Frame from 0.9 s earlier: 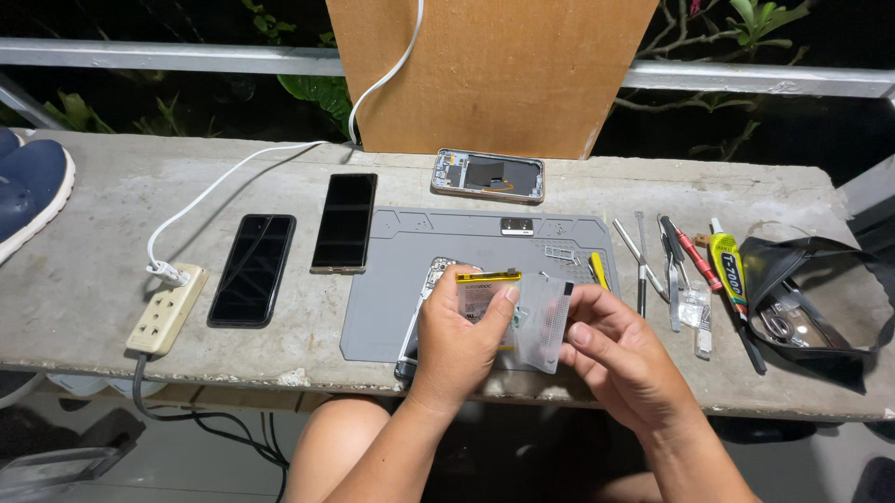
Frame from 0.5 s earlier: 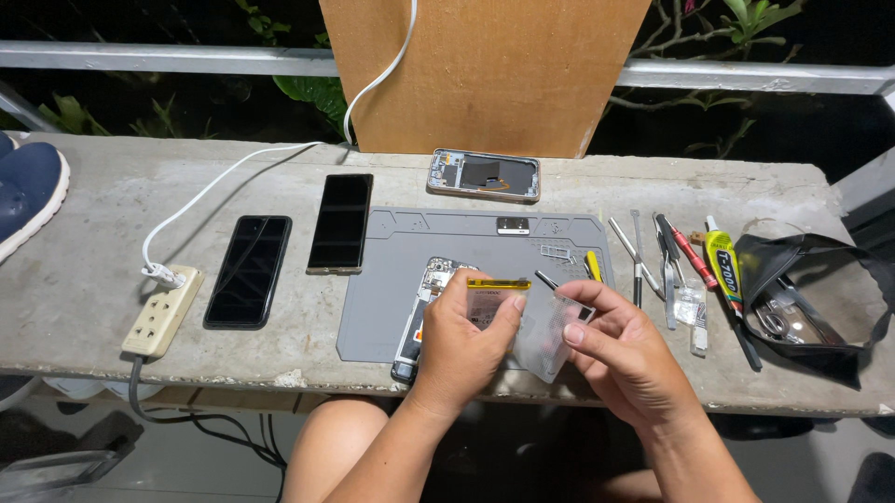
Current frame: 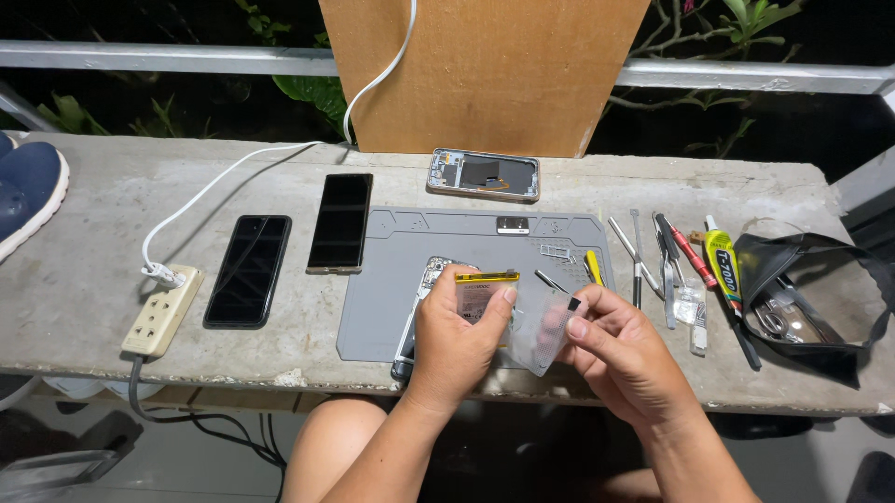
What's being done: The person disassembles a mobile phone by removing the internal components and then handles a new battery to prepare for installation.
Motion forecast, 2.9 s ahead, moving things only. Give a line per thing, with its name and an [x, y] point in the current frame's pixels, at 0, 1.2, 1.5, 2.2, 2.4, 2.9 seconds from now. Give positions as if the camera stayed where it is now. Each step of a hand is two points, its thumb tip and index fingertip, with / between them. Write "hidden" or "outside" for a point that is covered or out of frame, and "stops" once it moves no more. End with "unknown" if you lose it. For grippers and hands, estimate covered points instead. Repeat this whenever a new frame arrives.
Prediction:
phone battery with yellow edges: [487, 307] [478, 299] [467, 299] [523, 321] stops
translucent plastic battery wrapper film: [543, 324] [557, 312] [568, 308] [572, 320] [553, 325] [543, 326]
left hand: [508, 293]/[489, 292] [498, 285]/[483, 279] [470, 270]/[464, 274] [506, 286]/[520, 276] [503, 285]/[515, 277] [499, 286]/[513, 277]
right hand: [569, 324]/[578, 323] [577, 303]/[578, 295] [591, 296]/[592, 289] [569, 313]/[560, 302] [551, 313]/[544, 313] [542, 318]/[527, 307]

